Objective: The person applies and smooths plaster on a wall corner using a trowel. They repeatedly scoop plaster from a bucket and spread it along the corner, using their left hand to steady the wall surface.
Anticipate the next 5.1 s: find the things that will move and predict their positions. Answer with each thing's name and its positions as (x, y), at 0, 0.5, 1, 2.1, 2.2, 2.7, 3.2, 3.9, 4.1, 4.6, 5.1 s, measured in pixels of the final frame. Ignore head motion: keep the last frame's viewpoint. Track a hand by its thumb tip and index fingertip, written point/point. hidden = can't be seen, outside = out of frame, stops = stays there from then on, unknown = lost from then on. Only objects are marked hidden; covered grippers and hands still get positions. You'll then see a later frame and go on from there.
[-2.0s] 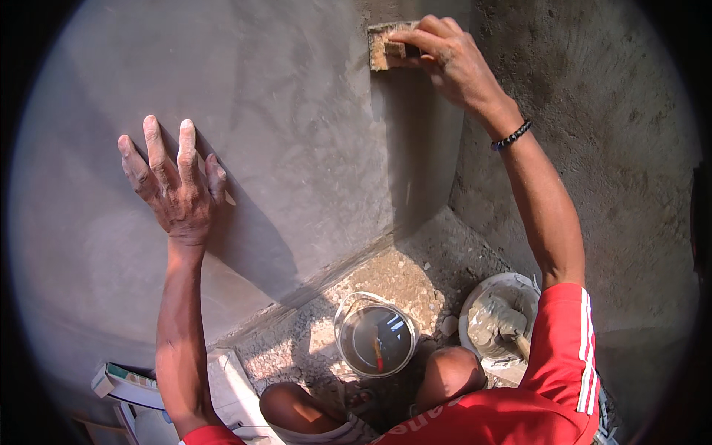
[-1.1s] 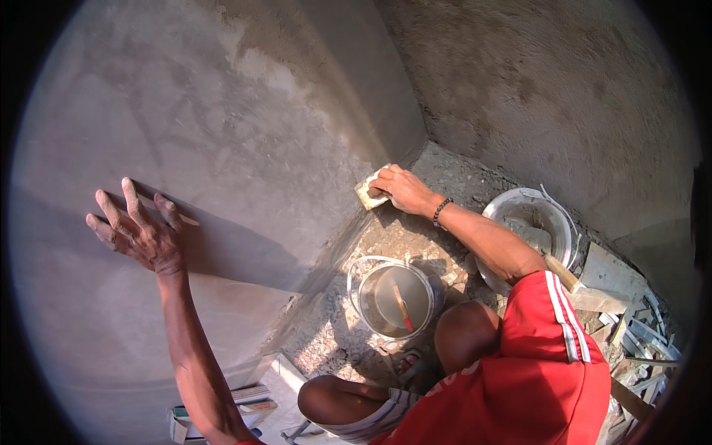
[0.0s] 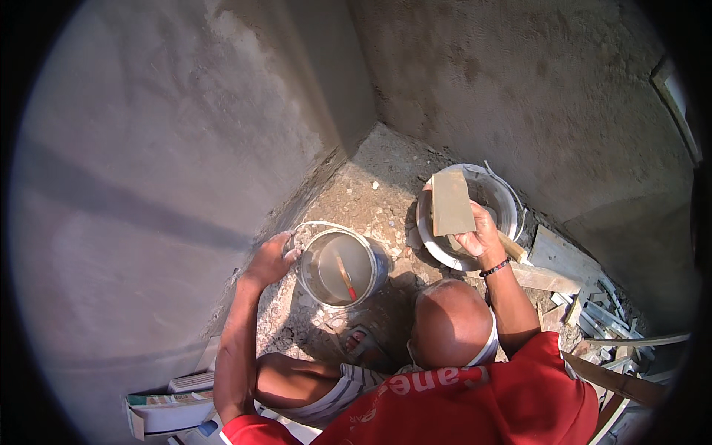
small plastering float with wooden handle: (452, 202) (476, 187) (397, 207) hidden hidden hidden hidden (318, 45) outside (288, 51) (313, 50)
left hand: (299, 252)/(292, 234) (299, 255)/(295, 246) (290, 263)/(286, 255) (312, 273)/(312, 270) (311, 274)/(312, 270) (304, 268)/(304, 266) (250, 223)/(247, 211) (79, 100)/(57, 77) (85, 99)/(64, 75) (77, 102)/(57, 77) (78, 101)/(59, 75)
right hand: (461, 205)/(448, 192) (479, 186)/(469, 164) (401, 195)/(383, 188) (345, 265)/(344, 264) (351, 266)/(349, 265) (345, 265)/(343, 262) (338, 262)/(336, 256) (326, 49)/(315, 34) outside (302, 61)/(285, 60) (311, 54)/(319, 40)

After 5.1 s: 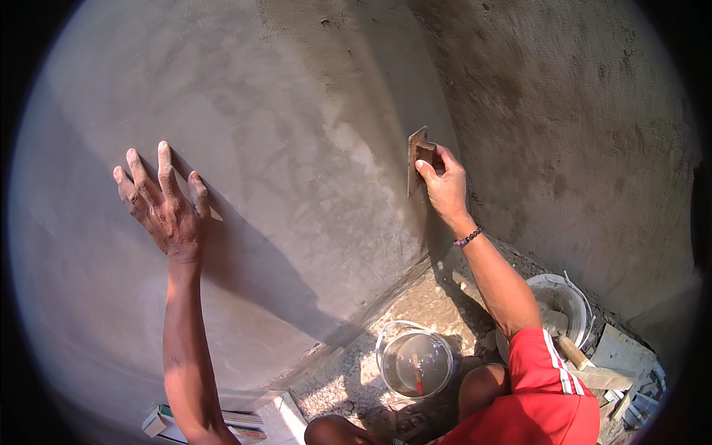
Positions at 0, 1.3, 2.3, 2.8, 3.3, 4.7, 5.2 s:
small plastering float with wooden handle: (419, 159) (422, 218) (333, 135) (361, 222) (357, 199) (411, 254) (414, 258)
left hand: (187, 171)/(163, 140) (179, 168)/(158, 137) (175, 177)/(155, 143) (181, 171)/(161, 140) (170, 177)/(153, 147) (164, 166)/(143, 136) (161, 171)/(131, 142)
right hand: (418, 163)/(425, 148) (416, 212)/(427, 205) (344, 152)/(349, 125) (362, 227)/(366, 209) (376, 209)/(384, 190) (408, 251)/(417, 251) (413, 251)/(420, 252)

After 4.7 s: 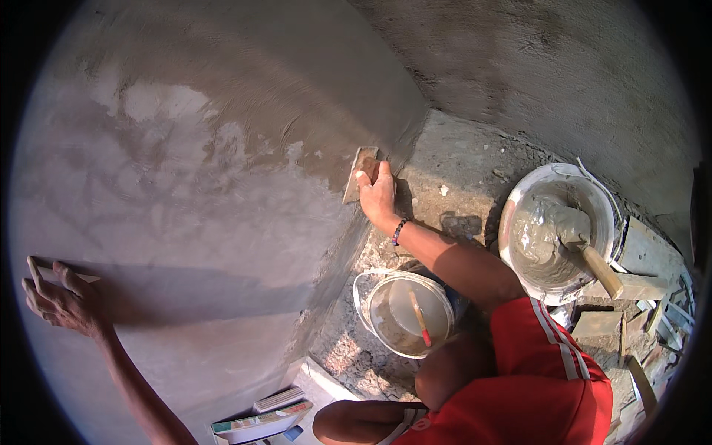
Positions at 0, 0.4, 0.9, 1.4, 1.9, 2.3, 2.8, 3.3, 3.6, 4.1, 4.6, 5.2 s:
small plastering float with wooden handle: (363, 174) (371, 175) (380, 171) (360, 163) (327, 155) (364, 92) (333, 91) (362, 102) (346, 169) (253, 148) (189, 140) (226, 96)
left hand: (54, 262)/(28, 257) (57, 265)/(29, 265) (57, 268)/(31, 265) (57, 267)/(30, 260) (60, 264)/(31, 258) (57, 267)/(28, 262) (59, 269)/(33, 262) (56, 270)/(30, 265) (59, 274)/(33, 267) (61, 270)/(33, 261) (68, 264)/(36, 258) (67, 263)/(36, 256)
right hand: (357, 172)/(369, 167) (366, 168)/(376, 165) (377, 163)/(386, 165) (351, 158)/(361, 151) (320, 156)/(330, 140) (357, 95)/(370, 89) (326, 106)/(340, 88) (354, 114)/(367, 101) (349, 166)/(358, 156) (264, 156)/(262, 125) (224, 141)/(195, 115) (234, 101)/(234, 66)

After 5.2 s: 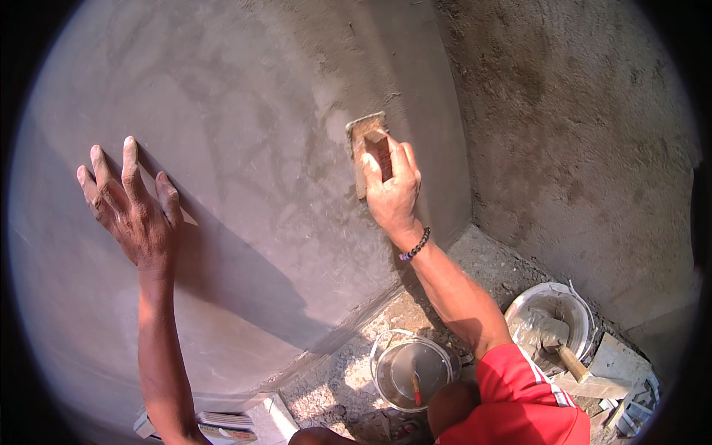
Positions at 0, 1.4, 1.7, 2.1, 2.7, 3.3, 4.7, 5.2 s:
small plastering float with wooden handle: (369, 152) (295, 181) (402, 143) (344, 232) (406, 195) (432, 242) (368, 112) (374, 235)
left hand: (153, 175)/(131, 135) (145, 177)/(125, 139) (145, 174)/(122, 139) (144, 170)/(123, 134) (133, 176)/(113, 140) (130, 176)/(112, 137) unknown
right hand: (374, 160)/(386, 135) (319, 184)/(315, 157) (398, 151)/(411, 130) (355, 246)/(357, 219) (405, 210)/(421, 195) (428, 236)/(439, 233) (349, 131)/(365, 105) (372, 244)/(383, 225)

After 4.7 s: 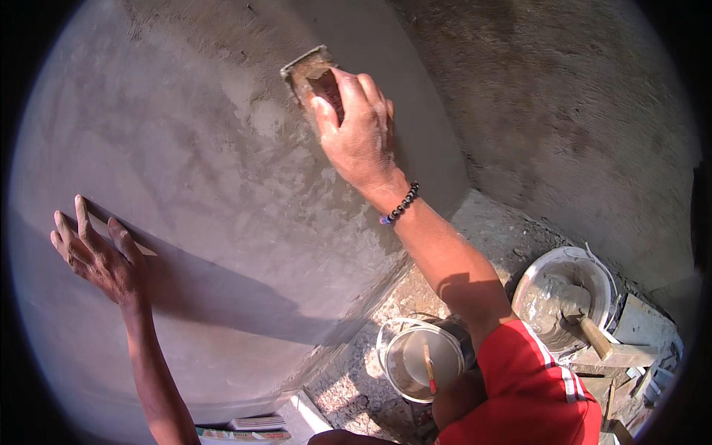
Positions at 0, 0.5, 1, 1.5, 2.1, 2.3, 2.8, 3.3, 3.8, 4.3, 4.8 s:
small plastering float with wooden handle: (315, 89) (362, 219) (424, 217) (419, 221) (356, 150) (306, 45) (291, 131) (348, 38) (361, 57) (373, 100) (399, 124)
right hand: (298, 115)/(308, 82) (361, 228)/(369, 206) (420, 211)/(427, 207) (416, 214)/(422, 208) (359, 141)/(369, 115) (299, 61)/(314, 34) (308, 132)/(286, 98) (337, 49)/(353, 31) (355, 69)/(370, 48) (370, 118)/(383, 96) (393, 138)/(406, 121)

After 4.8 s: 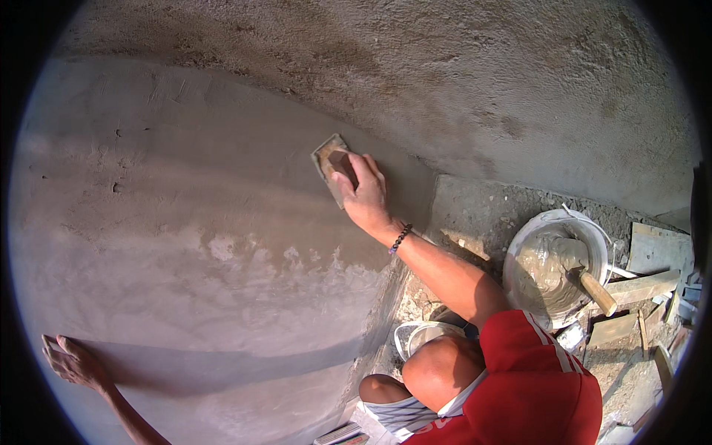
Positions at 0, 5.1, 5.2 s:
small plastering float with wooden handle: (336, 168) (390, 238) (382, 231)
right hand: (336, 183)/(341, 162) (386, 234)/(394, 220) (379, 232)/(388, 216)

